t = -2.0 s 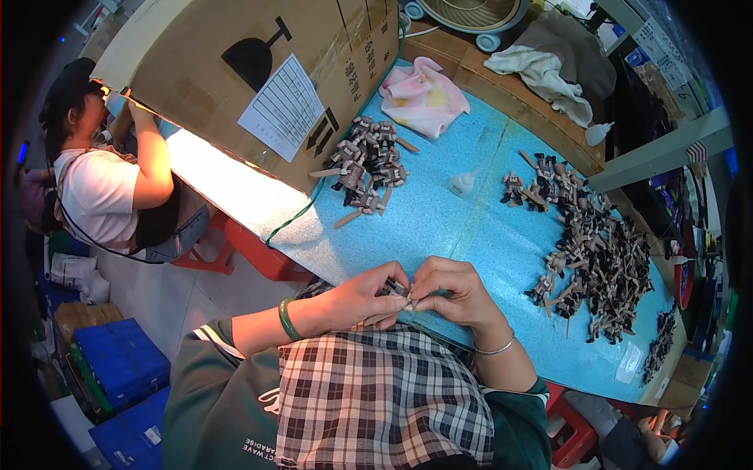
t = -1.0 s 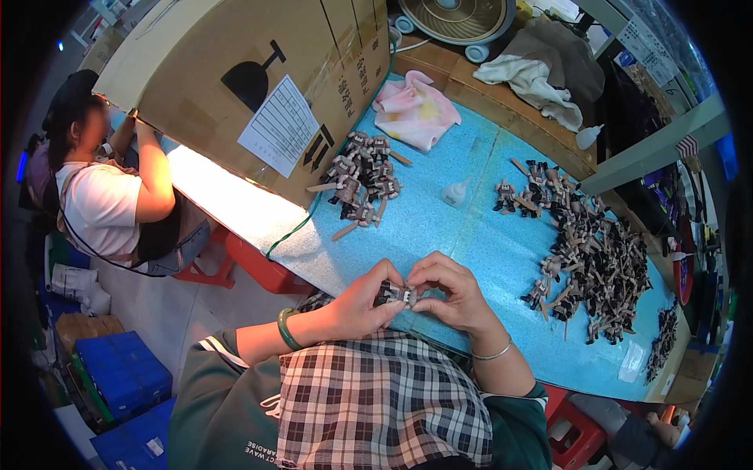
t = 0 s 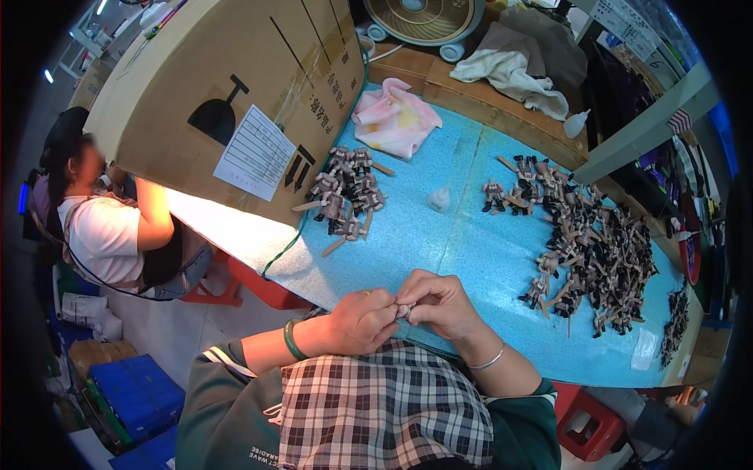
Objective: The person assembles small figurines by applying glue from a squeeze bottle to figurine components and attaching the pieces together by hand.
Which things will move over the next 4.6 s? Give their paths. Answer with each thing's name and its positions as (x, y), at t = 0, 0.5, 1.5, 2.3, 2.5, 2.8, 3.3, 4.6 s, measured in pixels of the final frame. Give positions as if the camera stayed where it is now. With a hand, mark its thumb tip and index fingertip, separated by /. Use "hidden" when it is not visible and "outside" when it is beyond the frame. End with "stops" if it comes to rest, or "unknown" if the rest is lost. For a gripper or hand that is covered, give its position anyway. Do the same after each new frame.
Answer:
small brown and black figurine with sword: (400, 311) (396, 320) (394, 322) (399, 302) (400, 300) (403, 297) (403, 295) (409, 293)
left hand: (395, 320)/(399, 310) (393, 326)/(394, 321) (391, 329)/(387, 324) (397, 316)/(401, 296) (399, 311)/(403, 292) (405, 311)/(401, 291) (407, 308)/(400, 289) (408, 306)/(403, 281)
right hand: (408, 317)/(402, 303) (402, 327)/(398, 311) (400, 330)/(395, 314) (411, 298)/(406, 289) (414, 294)/(408, 287) (416, 289)/(409, 283) (418, 286)/(408, 279) (426, 279)/(410, 275)

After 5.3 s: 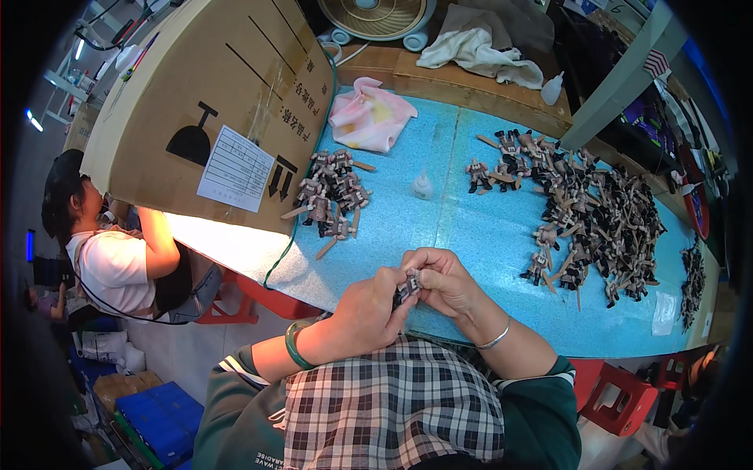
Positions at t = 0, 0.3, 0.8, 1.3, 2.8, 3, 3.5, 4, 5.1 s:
small brown and black figurine with sword: (406, 288) (406, 293) (394, 308) (395, 320) (395, 305) (390, 300) (393, 294) (384, 294) (387, 313)
left hand: (408, 298)/(400, 277) (409, 303)/(401, 281) (377, 291)/(397, 291) (390, 319)/(406, 323) (389, 311)/(393, 293) (393, 311)/(389, 280) (393, 292)/(390, 270) (376, 281)/(389, 281) (389, 297)/(399, 296)
right hand: (421, 272)/(407, 270) (421, 280)/(409, 275) (406, 309)/(397, 297) (399, 336)/(393, 320) (403, 309)/(397, 300) (403, 296)/(394, 289) (402, 283)/(393, 281) (404, 287)/(394, 278) (403, 318)/(400, 307)

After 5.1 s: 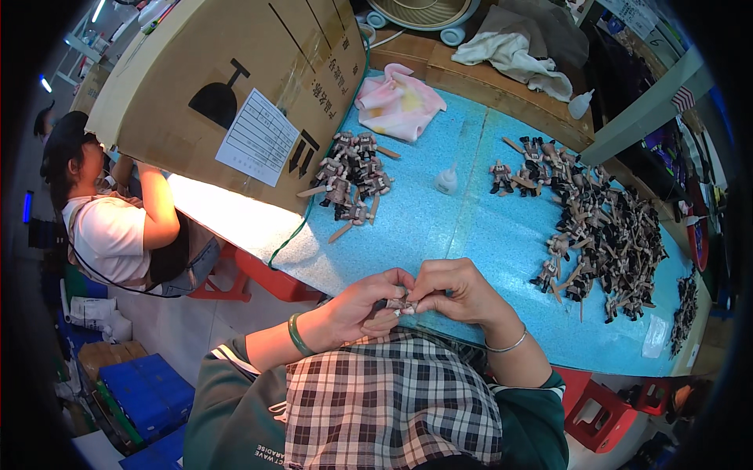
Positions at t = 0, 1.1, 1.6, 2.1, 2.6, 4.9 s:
small brown and black figurine with sword: (398, 305) (404, 294) (407, 288) (416, 288) (406, 282) (332, 209)
left hand: (400, 290)/(410, 289) (402, 304)/(399, 282) (406, 299)/(401, 279) (404, 296)/(404, 271) (406, 295)/(407, 261) (336, 239)/(339, 219)
right hand: (414, 312)/(412, 300) (414, 304)/(407, 288) (420, 291)/(411, 276) (423, 298)/(416, 264) (417, 298)/(411, 257) unknown

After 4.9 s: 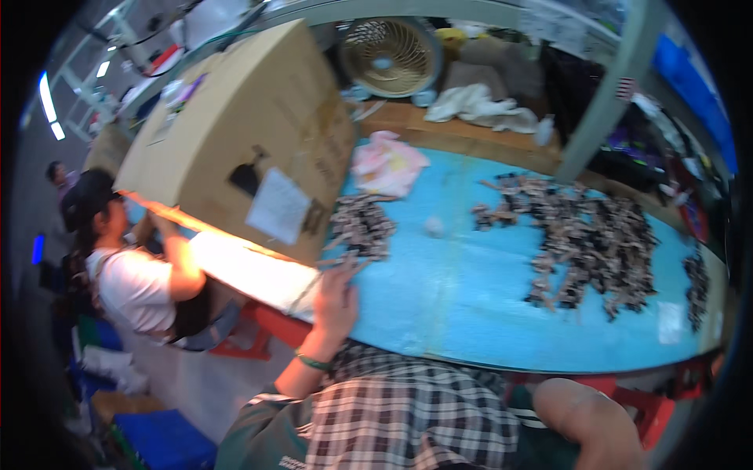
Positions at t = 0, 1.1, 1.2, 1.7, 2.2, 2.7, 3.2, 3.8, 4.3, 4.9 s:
small brown and black figurine with sword: (482, 217) (431, 291) (427, 288) (388, 288) (402, 294) (403, 301) stops
white squeeze glue bottle: (433, 226) (433, 226) (433, 226) (442, 247) (464, 331) (453, 339) stops
left hand: (350, 287)/(351, 269) (433, 297)/(441, 287) (429, 297)/(436, 287) (397, 299)/(395, 285) (411, 304)/(410, 288) (412, 309)/(410, 293) stops

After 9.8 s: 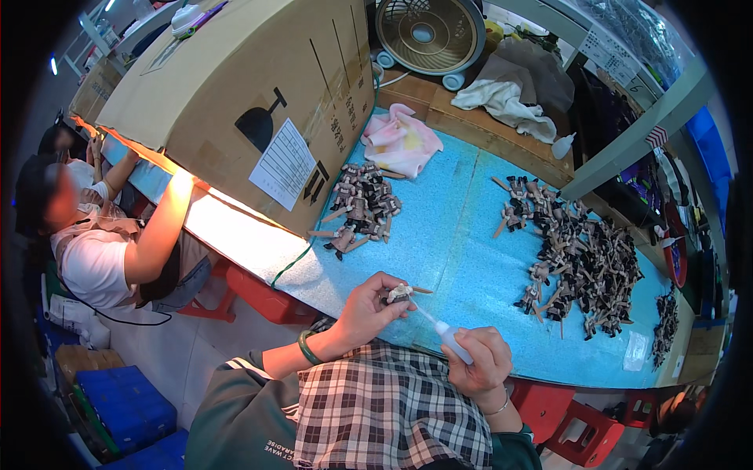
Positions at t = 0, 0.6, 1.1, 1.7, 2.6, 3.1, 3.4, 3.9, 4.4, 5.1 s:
small brown and black figurine with sword: (398, 294) (399, 293) (400, 292) (399, 292) (401, 297) (387, 292) (356, 286) (294, 294) (232, 328) (241, 324)
white squeeze glue bottle: (454, 341) (448, 341) (450, 341) (450, 343) (468, 288) (474, 265) (467, 198) (442, 199) hidden hidden
left hand: (404, 304)/(405, 288) (403, 305)/(404, 289) (404, 303)/(406, 289) (404, 304)/(406, 289) (404, 306)/(405, 289) (393, 301)/(393, 284) (364, 294)/(359, 279) (304, 300)/(296, 290) (239, 329)/(229, 323) (248, 325)/(240, 318)

